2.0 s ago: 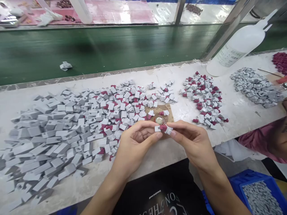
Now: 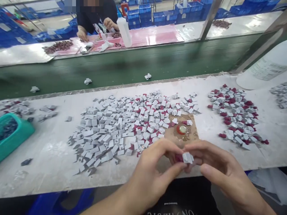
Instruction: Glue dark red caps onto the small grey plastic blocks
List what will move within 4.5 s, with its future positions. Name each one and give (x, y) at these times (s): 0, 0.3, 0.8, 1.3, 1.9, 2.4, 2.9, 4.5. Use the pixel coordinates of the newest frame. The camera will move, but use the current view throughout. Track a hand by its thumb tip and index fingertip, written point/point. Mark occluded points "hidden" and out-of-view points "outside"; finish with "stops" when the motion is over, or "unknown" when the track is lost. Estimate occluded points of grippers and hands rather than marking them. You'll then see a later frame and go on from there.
grey piece with dark red cap: (185, 158) (180, 176) (188, 159) (190, 155) (189, 131) (201, 132) (196, 135) hidden
small grey block: hidden hidden (128, 149) (124, 157) (143, 154) (176, 132) (187, 133) hidden
left hand: (188, 163)/(185, 158) (169, 176)/(176, 171) (121, 155)/(127, 146) (122, 159)/(122, 158) (147, 157)/(144, 149) (182, 137)/(179, 133) (192, 137)/(192, 134) unknown
right hand: (192, 162)/(185, 152) (181, 173)/(180, 173) (193, 163)/(191, 159) (195, 156)/(193, 153) (193, 135)/(188, 131) (202, 134)/(201, 127) (197, 137)/(195, 131) (210, 106)/(210, 104)

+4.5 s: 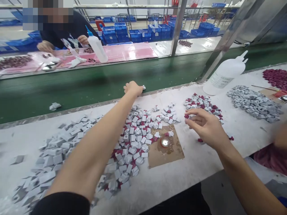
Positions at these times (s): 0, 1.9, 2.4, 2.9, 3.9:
grey piece with dark red cap: (187, 116) (169, 149) (170, 150) (177, 150) (168, 167)
small grey block: hidden hidden (97, 198) (115, 189) (163, 164)
right hand: (184, 118)/(184, 116) (175, 151)/(170, 145) (174, 151)/(169, 147) (180, 149)/(177, 143) (169, 167)/(167, 162)

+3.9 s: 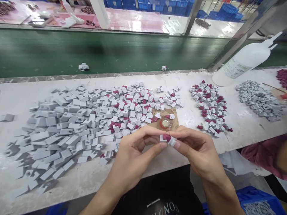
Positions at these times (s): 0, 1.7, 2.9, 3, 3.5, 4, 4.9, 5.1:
grey piece with dark red cap: (170, 140) (78, 66) stops
grey piece with dark red cap: (164, 68) (186, 127) (178, 124) (174, 125) (170, 125) (181, 125) (182, 120) (179, 104)
small grey block: hidden hidden (82, 112) (115, 136) (155, 163) (162, 131) (163, 131) (160, 120)
left hand: (168, 141)/(169, 136) (64, 108)/(68, 111) (78, 116)/(81, 112) (112, 141)/(117, 135) (153, 166)/(159, 156) (166, 134)/(166, 130) (173, 136)/(172, 133) (170, 124)/(165, 120)
right hand: (169, 141)/(168, 136) (186, 131)/(187, 126) (178, 130)/(176, 124) (175, 129)/(174, 124) (173, 129)/(169, 125) (180, 129)/(177, 122) (172, 134)/(171, 127) (169, 125)/(170, 116)

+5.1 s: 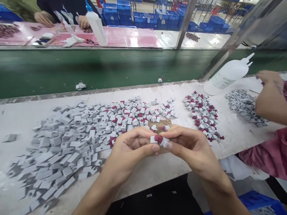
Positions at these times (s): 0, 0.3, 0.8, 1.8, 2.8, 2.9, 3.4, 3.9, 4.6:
grey piece with dark red cap: (162, 141) (159, 136) (134, 95) (126, 78) stops
grey piece with dark red cap: (160, 80) (160, 80) (160, 80) (184, 137) (174, 132) (171, 133) (168, 132) (169, 124) (141, 99)
small grey block: (153, 140) (156, 134) hidden hidden hidden hidden hidden hidden hidden
small grey block: hidden hidden hidden hidden (121, 128) (128, 130) (148, 133) (162, 127) hidden
left hand: (163, 143)/(158, 140) (166, 146)/(160, 140) (139, 97)/(139, 96) (88, 112)/(84, 110) (126, 126)/(123, 126) (133, 130)/(129, 128) (152, 134)/(149, 132) (166, 130)/(167, 127) (142, 103)/(142, 100)
right hand: (162, 145)/(161, 138) (163, 140)/(162, 134) (153, 91)/(147, 84) (185, 142)/(185, 136) (176, 137)/(173, 131) (173, 139)/(170, 133) (171, 139)/(167, 131) (171, 130)/(170, 123) (156, 93)/(149, 84)

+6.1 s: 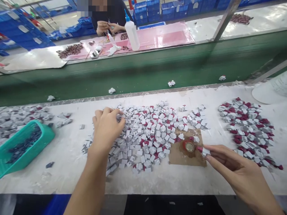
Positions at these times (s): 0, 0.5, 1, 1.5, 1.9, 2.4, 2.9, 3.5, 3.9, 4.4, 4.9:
grey piece with dark red cap: (204, 151) (202, 148) (202, 149) (204, 150) (210, 150) (215, 148) (211, 133) (176, 81) (181, 79) (173, 84) (173, 84)
grey piece with dark red cap: (222, 78) (222, 78) (222, 78) (222, 78) (222, 78) (222, 78) (222, 78) (187, 87) (203, 132) (207, 153) (201, 146)
small grey block: (119, 118) (138, 127) (167, 142) (161, 134) (177, 144) (197, 144) (188, 134) hidden hidden hidden hidden
right hand: (205, 156)/(202, 148) (203, 152)/(198, 147) (202, 153)/(197, 146) (201, 153)/(198, 147) (204, 152)/(204, 145) (209, 150)/(208, 143) (198, 137)/(192, 129) (185, 85)/(182, 85) (205, 131)/(204, 129) (209, 159)/(207, 152) (201, 151)/(198, 146)

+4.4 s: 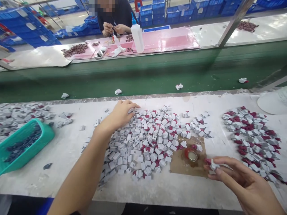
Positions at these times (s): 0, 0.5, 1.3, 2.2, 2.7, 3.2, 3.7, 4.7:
grey piece with dark red cap: (212, 165) (207, 159) (220, 159) (219, 153) (190, 90) (201, 84) (198, 91) (198, 91)
grey piece with dark red cap: (243, 81) (243, 81) (243, 81) (243, 81) (205, 82) (232, 97) (234, 169) (215, 173)
small grey block: hidden hidden (194, 148) (202, 148) hidden hidden hidden hidden
right hand: (214, 171)/(211, 162) (206, 162)/(203, 157) (213, 160)/(214, 155) (210, 156)/(208, 150) (203, 83)/(199, 76) (224, 93)/(219, 95) (219, 163)/(216, 153) (211, 170)/(207, 163)

